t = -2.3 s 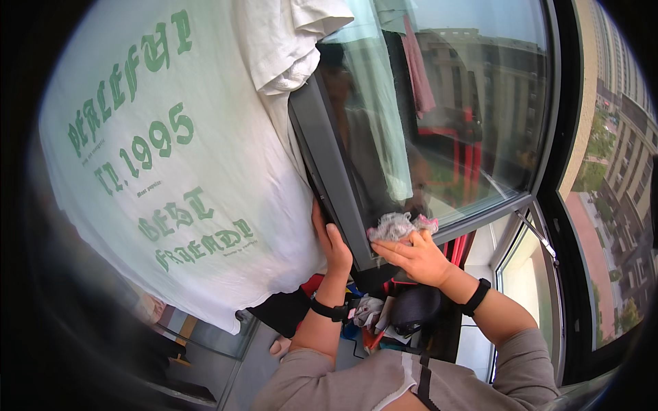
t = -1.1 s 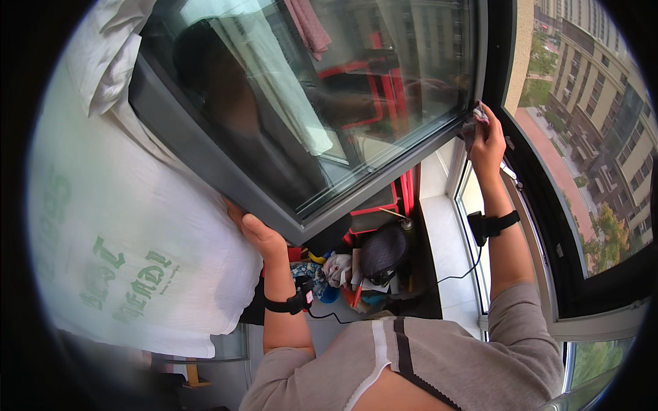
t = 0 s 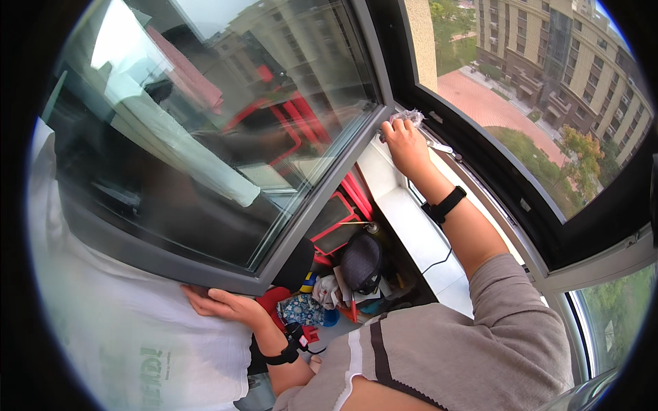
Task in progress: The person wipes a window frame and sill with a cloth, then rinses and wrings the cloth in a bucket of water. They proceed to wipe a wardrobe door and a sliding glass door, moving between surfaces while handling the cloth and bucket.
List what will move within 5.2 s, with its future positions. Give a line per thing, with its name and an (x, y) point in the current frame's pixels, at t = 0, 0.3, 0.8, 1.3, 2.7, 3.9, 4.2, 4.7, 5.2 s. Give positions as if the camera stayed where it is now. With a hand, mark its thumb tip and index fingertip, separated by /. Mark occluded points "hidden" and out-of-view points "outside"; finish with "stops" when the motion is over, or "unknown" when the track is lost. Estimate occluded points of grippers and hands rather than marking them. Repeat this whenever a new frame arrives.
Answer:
gray frayed cloth with pink trim: (405, 119) (430, 124) (410, 88) (420, 97) (434, 119) (490, 187) (535, 265) (526, 233) (527, 295)
left hand: (212, 294)/(190, 286) (262, 291)/(236, 291) (336, 258)/(322, 244) (344, 247)/(330, 230) (410, 231)/(407, 209) (431, 210)/(433, 188) (438, 212)/(441, 190) (464, 207)/(470, 190) (497, 242)/(507, 220)
right hand: (398, 141)/(390, 130) (421, 147)/(420, 136) (400, 106)/(396, 94) (411, 123)/(412, 122) (417, 138)/(418, 128) (478, 216)/(482, 206) (534, 278)/(538, 276) (503, 254)/(512, 246) (525, 304)/(537, 298)

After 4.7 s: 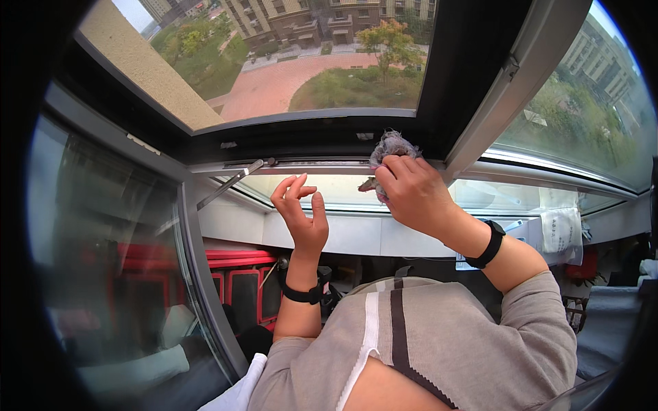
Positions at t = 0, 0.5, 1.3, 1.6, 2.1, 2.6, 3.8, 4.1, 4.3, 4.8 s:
gray frayed cloth with pink trim: (390, 154) (445, 205) (438, 143) (429, 156) (454, 89) (412, 146) (380, 226) (391, 196) (419, 191) (310, 181)
left hand: (317, 193)/(306, 176) (370, 196)/(359, 169) (464, 174)/(469, 158) (453, 190)/(454, 175) (497, 148)/(492, 109) (430, 180)/(439, 169) (343, 215)/(345, 209) (400, 212)/(389, 193) (419, 201)/(411, 183) (309, 177)/(297, 176)
right hand: (388, 190)/(388, 178) (451, 212)/(455, 198) (489, 167)/(488, 144) (484, 183)/(493, 153) (479, 188)/(495, 139) (435, 190)/(439, 168) (381, 225)/(372, 208) (409, 222)/(403, 199) (439, 202)/(435, 196) (401, 163)/(387, 159)

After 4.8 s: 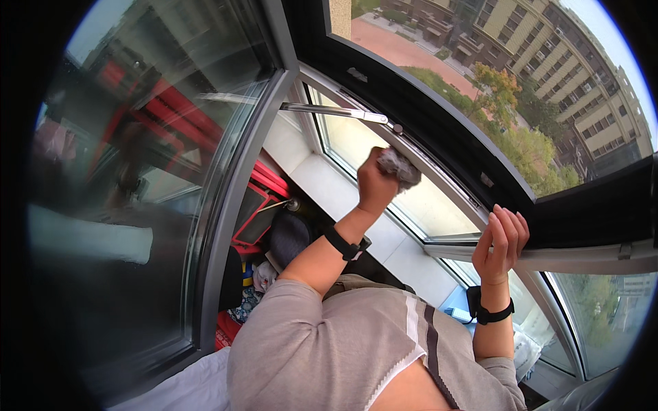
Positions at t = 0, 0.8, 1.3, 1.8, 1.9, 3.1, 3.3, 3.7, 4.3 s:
gray frayed cloth with pink trim: (398, 167) (348, 165) (316, 140) (362, 189) (368, 195) (464, 317) (460, 336) (460, 369) (449, 401)
left hand: (399, 163)/(391, 153) (344, 162)/(337, 153) (320, 132)/(314, 129) (350, 175)/(358, 175) (359, 182)/(368, 183) (463, 327)/(466, 317) (462, 345)/(466, 337) (449, 383)/(455, 381) (456, 394)/(464, 390)
right hand: (495, 226)/(492, 216) (496, 231)/(493, 219) (498, 243)/(498, 235) (502, 247)/(501, 235) (502, 244)/(500, 233) (446, 335)/(461, 319) (443, 350)/(452, 338) (446, 365)/(469, 362) (435, 410)/(441, 406)

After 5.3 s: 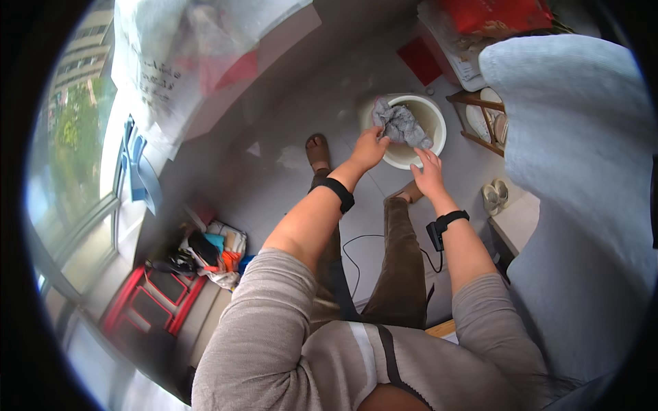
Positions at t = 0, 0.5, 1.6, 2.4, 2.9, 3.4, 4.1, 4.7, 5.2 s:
gray frayed cloth with pink trim: (399, 124) (389, 122) (411, 137) (409, 148) (411, 148) (396, 130) (410, 152) (402, 132) (413, 152)
left hand: (390, 141)/(382, 130) (402, 145)/(386, 134) (396, 123)/(400, 126) (397, 125)/(409, 127) (398, 128)/(407, 132) (400, 137)/(382, 138) (403, 132)/(416, 139) (396, 138)/(389, 137) (402, 125)/(420, 132)
right hand: (412, 169)/(416, 151) (406, 145)/(402, 128) (418, 123)/(419, 121) (405, 151)/(412, 155) (415, 120)/(415, 125) (407, 137)/(408, 123) (412, 136)/(413, 145) (402, 144)/(399, 126) (418, 171)/(410, 156)

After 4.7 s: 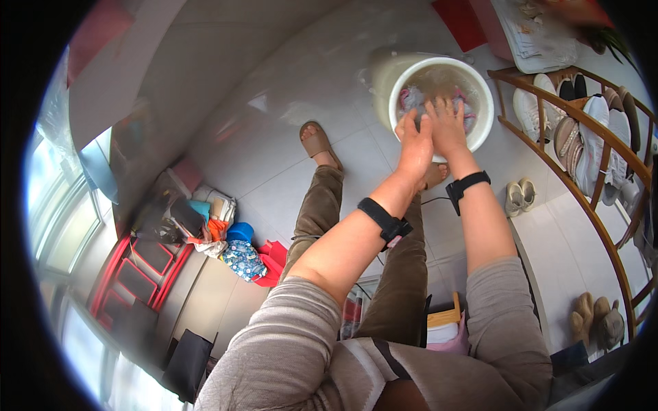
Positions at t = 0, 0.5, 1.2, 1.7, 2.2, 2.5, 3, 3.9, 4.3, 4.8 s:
gray frayed cloth with pink trim: (432, 107) (449, 141) (473, 144) (458, 144) (454, 139) (464, 143) (478, 167) (500, 148) (495, 139) (513, 215)
left hand: (425, 116)/(414, 111) (436, 99)/(459, 113) (481, 168)/(475, 163) (476, 165)/(474, 160) (448, 150)/(444, 145) (450, 146)/(457, 130) (493, 174)/(484, 184) (487, 158)/(487, 144) (490, 163)/(475, 161) (523, 248)/(495, 247)
right hand: (430, 122)/(428, 97) (451, 172)/(445, 150) (491, 141)/(485, 111) (462, 146)/(457, 114) (461, 140)/(456, 131) (466, 151)/(462, 133) (489, 175)/(501, 145) (490, 161)/(485, 149) (503, 168)/(515, 124) (502, 186)/(520, 187)

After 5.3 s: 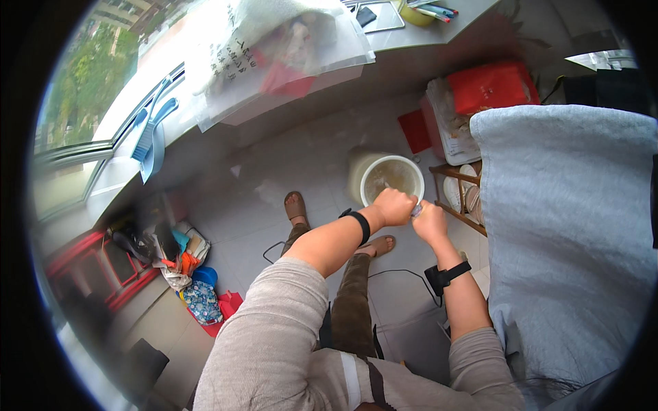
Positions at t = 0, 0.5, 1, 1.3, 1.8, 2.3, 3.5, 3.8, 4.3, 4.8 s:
gray frayed cloth with pink trim: (416, 210) (431, 201) (431, 211) (420, 215) (362, 230) (291, 277) (381, 405) (379, 374) (362, 382) outside
left hand: (407, 214)/(407, 207) (418, 210)/(415, 200) (419, 215)/(417, 207) (404, 220)/(403, 207) (352, 250)/(347, 227) (285, 258)/(294, 252) (340, 357)/(343, 355) (332, 348)/(336, 344) (350, 341)/(352, 335) (376, 371)/(381, 360)
right hand: (417, 214)/(419, 210) (423, 210)/(421, 206) (422, 217)/(423, 214) (409, 224)/(416, 212) (358, 232)/(366, 217) (309, 293)/(298, 268) (365, 393)/(370, 392) (379, 388)/(383, 386) (383, 383)/(384, 380) (392, 404)/(390, 402)

